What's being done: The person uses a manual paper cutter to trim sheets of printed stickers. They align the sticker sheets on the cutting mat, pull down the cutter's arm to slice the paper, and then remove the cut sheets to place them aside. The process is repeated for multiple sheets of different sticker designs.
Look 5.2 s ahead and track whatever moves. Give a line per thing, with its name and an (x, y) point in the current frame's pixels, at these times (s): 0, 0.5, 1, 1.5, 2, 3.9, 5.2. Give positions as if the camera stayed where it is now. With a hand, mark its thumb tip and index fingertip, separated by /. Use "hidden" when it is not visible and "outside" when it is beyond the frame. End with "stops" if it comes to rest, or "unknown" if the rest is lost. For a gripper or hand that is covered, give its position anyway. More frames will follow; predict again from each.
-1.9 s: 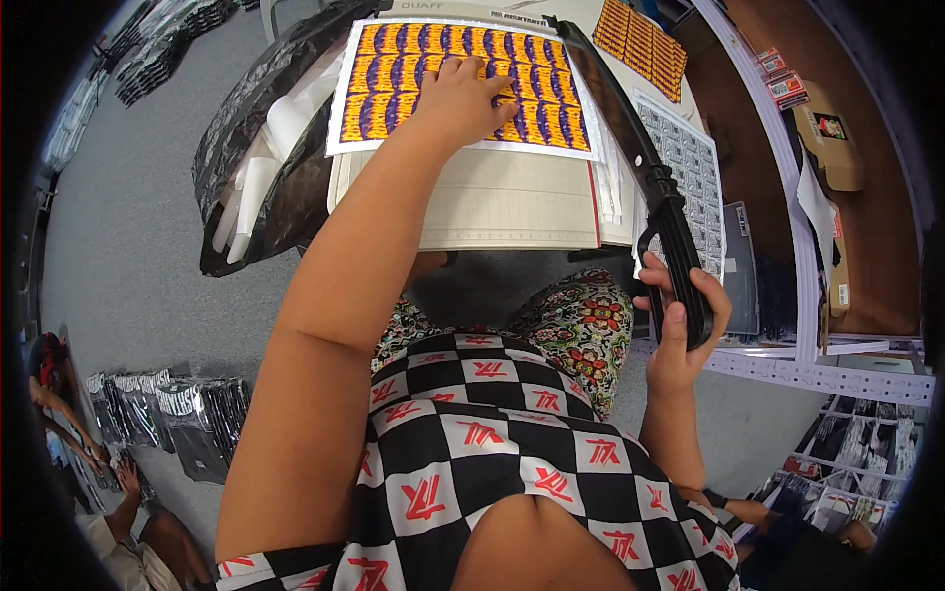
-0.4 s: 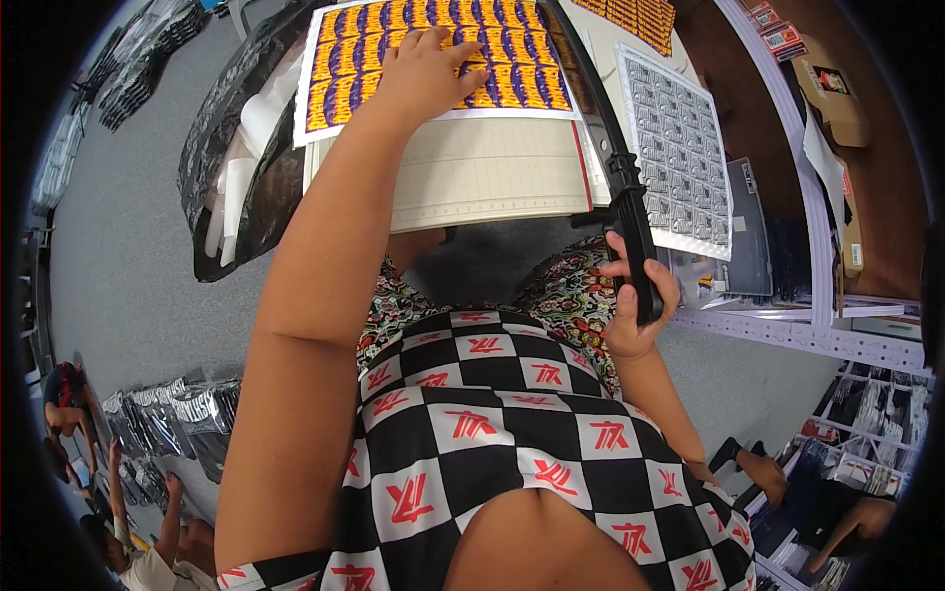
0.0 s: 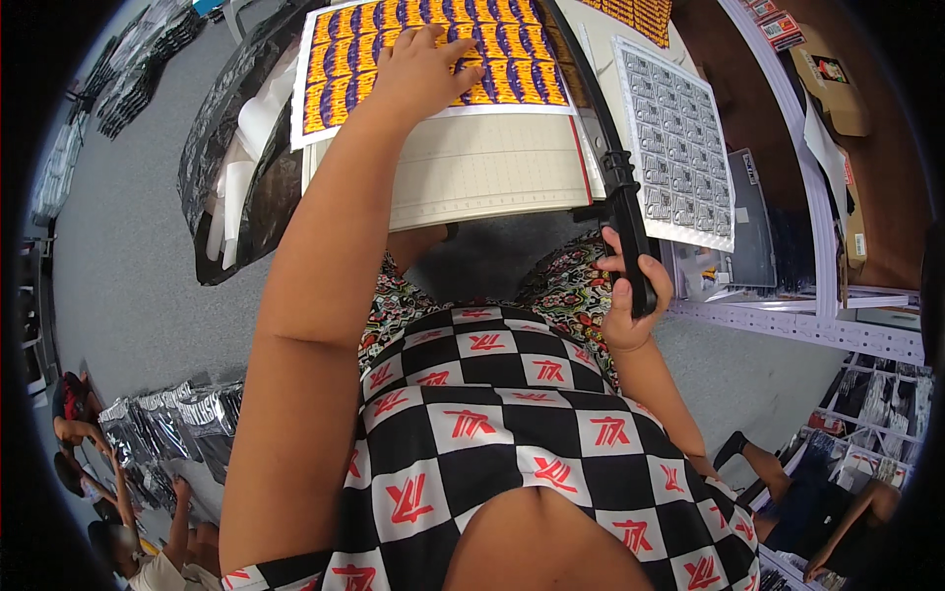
yellow and purple sticker sheet: hidden hidden (438, 57) (423, 54) (460, 170) (437, 53) (439, 51)
black paper cutter arm: (616, 163) (615, 166) (609, 170) (651, 129) (672, 77) (653, 107) (621, 161)
right hand: (620, 283)/(643, 253) (617, 283)/(640, 255) (609, 280)/(632, 254) (677, 257)/(704, 213) (733, 210)/(747, 154) (706, 247)/(712, 192) (625, 284)/(642, 246)

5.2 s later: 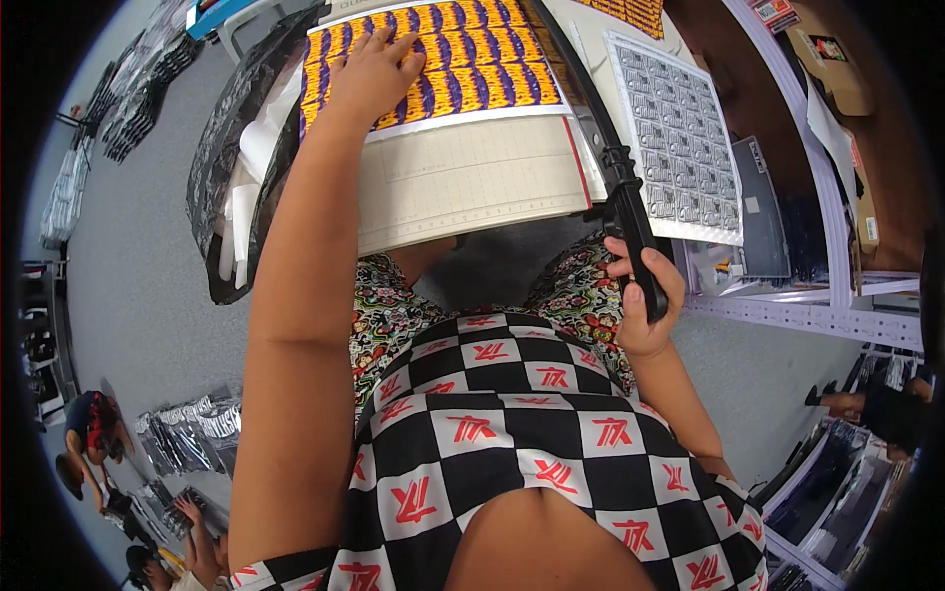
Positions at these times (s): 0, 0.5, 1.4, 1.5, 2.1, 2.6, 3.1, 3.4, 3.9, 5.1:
yellow and purple sticker sheet: (431, 62) (430, 65) (430, 60) (429, 62) (468, 91) (464, 74) (462, 75) (464, 76) (463, 78) (465, 84)
black paper cutter arm: (617, 163) (613, 171) (594, 180) (603, 172) (649, 74) (646, 76) (642, 93) (644, 102) (633, 131) (612, 164)
left hand: (417, 59)/(407, 34) (413, 59)/(406, 33) (418, 61)/(410, 37) (421, 60)/(413, 37) (438, 119)/(429, 90) (407, 88)/(414, 66) (405, 89)/(411, 65) (404, 89)/(410, 66) stops
right hand: (628, 288)/(642, 248) (617, 289)/(632, 255) (603, 287)/(617, 262) (613, 284)/(627, 258) (715, 202)/(722, 150) (728, 206)/(728, 149) (716, 225)/(718, 172) (705, 235)/(709, 182) (668, 265)/(678, 215) (622, 282)/(636, 249)

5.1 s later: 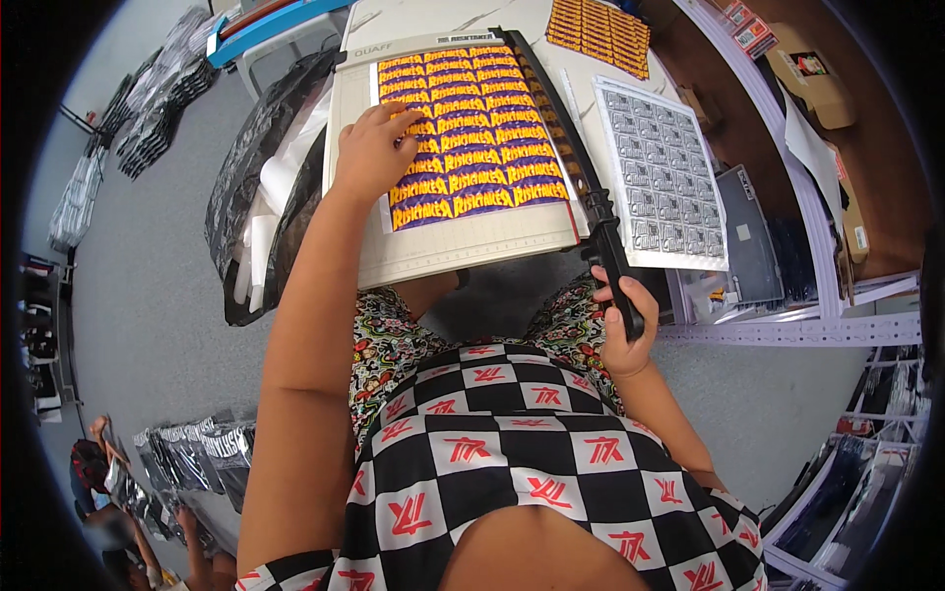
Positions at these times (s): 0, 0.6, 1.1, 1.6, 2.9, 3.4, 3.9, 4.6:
black paper cutter arm: (596, 202) (593, 210) (595, 215) (594, 205) (573, 181) (567, 191) stops
left hand: (406, 139)/(412, 114) (409, 139)/(413, 115) (410, 136)/(416, 112) (444, 138)/(439, 118) (444, 130)/(440, 112) (445, 129)/(442, 112) (445, 130)/(442, 112) (443, 138)/(441, 123)
right hand: (609, 310)/(620, 279) (604, 310)/(617, 283) (602, 311)/(615, 283) (624, 299)/(634, 267) (607, 243)/(602, 211) (613, 238)/(605, 209) (596, 249)/(596, 216) (611, 256)/(606, 225)

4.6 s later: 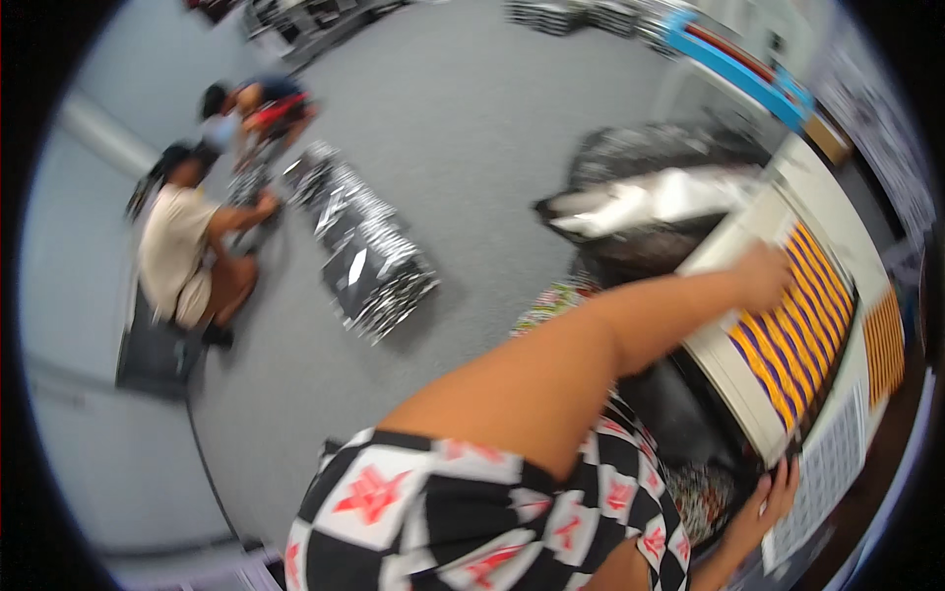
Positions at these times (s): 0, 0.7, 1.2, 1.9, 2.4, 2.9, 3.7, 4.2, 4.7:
yellow and purple sticker sheet: (793, 324) (788, 309) (783, 318) (779, 324) (780, 323) (780, 324) (739, 333) (769, 328) (790, 314)
black paper cutter arm: (809, 421) (809, 421) (805, 437) (806, 434) (802, 436) (800, 433) (871, 421) (868, 420) (865, 417)
left hand: (772, 301)/(778, 289) (800, 386)/(819, 355) (802, 386)/(820, 354) (801, 389)/(819, 356) (801, 389)/(821, 357) (801, 388)/(820, 355) (792, 383)/(792, 344) (790, 320)/(796, 288) (784, 274)/(786, 259)
right hand: (768, 478)/(784, 459) (759, 477)/(773, 456) (802, 447)/(832, 431) (775, 451)/(843, 432) (774, 448)/(839, 434) (765, 445)/(827, 435) (826, 507)/(858, 481) (824, 502)/(851, 483) (824, 502)/(849, 486)

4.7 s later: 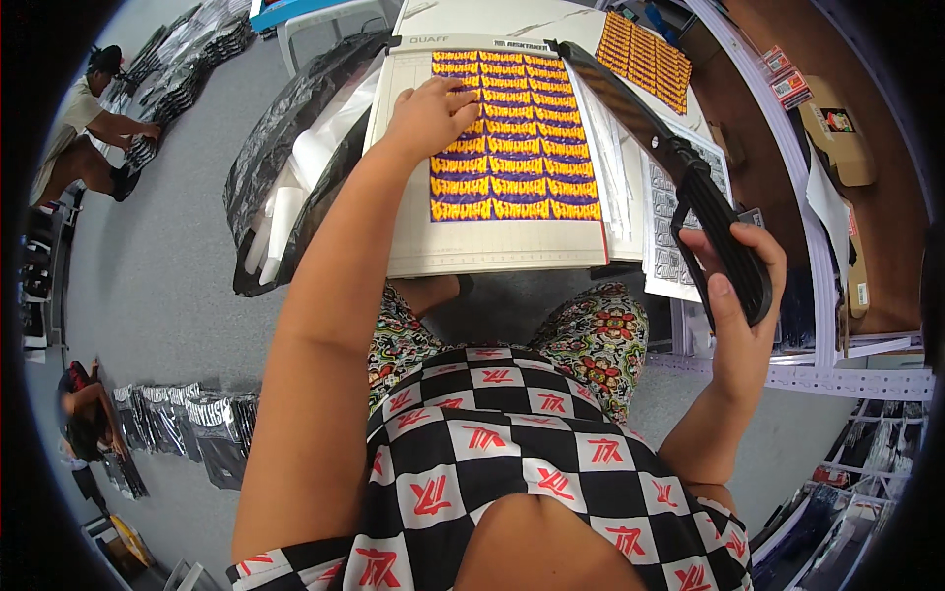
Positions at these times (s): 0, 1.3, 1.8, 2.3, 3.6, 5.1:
black paper cutter arm: (675, 154) (668, 180) (664, 188) (651, 206) (632, 234) (625, 237)
left hand: (472, 109)/(469, 94) (470, 116)/(468, 91) (470, 116)/(468, 90) (469, 115)/(467, 90) (463, 115)/(462, 89) (536, 134)/(536, 99)
right hand: (718, 272)/(734, 226) (697, 300)/(710, 259) (686, 306)/(703, 267) (660, 323)/(676, 293) (628, 333)/(641, 312) (636, 334)/(658, 286)

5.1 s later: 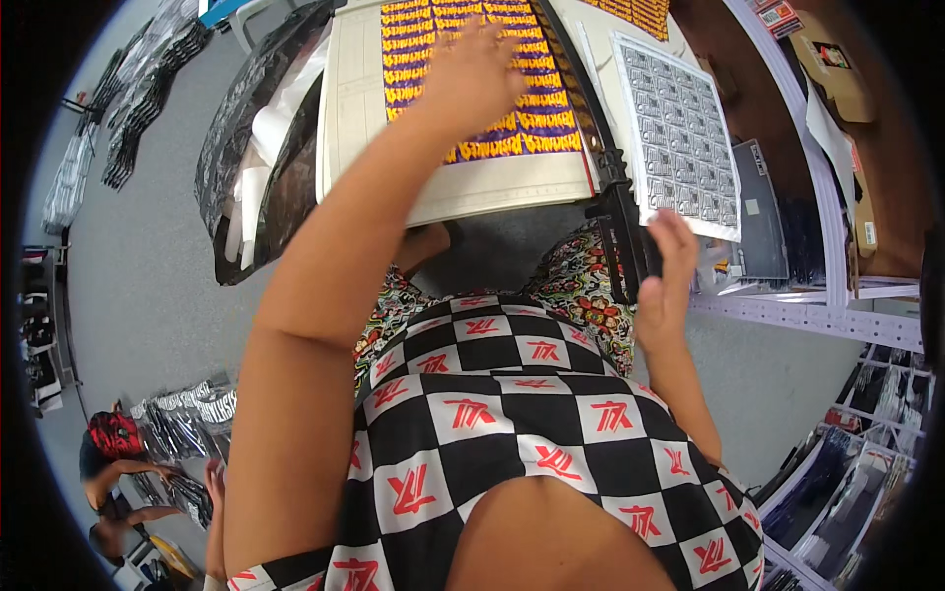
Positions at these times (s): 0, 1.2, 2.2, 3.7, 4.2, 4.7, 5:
yellow and purple sticker sheet: (475, 72) (471, 89) outside outside stops
black paper cutter arm: (611, 167) (593, 173) (609, 173) stops
grey and white sticker sheet: (679, 133) (679, 133) (679, 133) (679, 133) (702, 141) (762, 128) (872, 186)
blue grid backing sheet: hidden hidden hidden hidden hidden (719, 142) (769, 166)
left hand: (502, 69)/(499, 33) (547, 106)/(540, 66) (278, 89)/(267, 74) (410, 131)/(422, 116) (405, 120)/(416, 110) (609, 88)/(633, 64) (744, 115)/(747, 106)
right hand: (633, 275)/(654, 219) (564, 218)/(624, 126) (725, 29)/(711, 20) (675, 141)/(688, 109) (685, 235)/(685, 210) (760, 172)/(769, 167) (822, 203)/(853, 181)

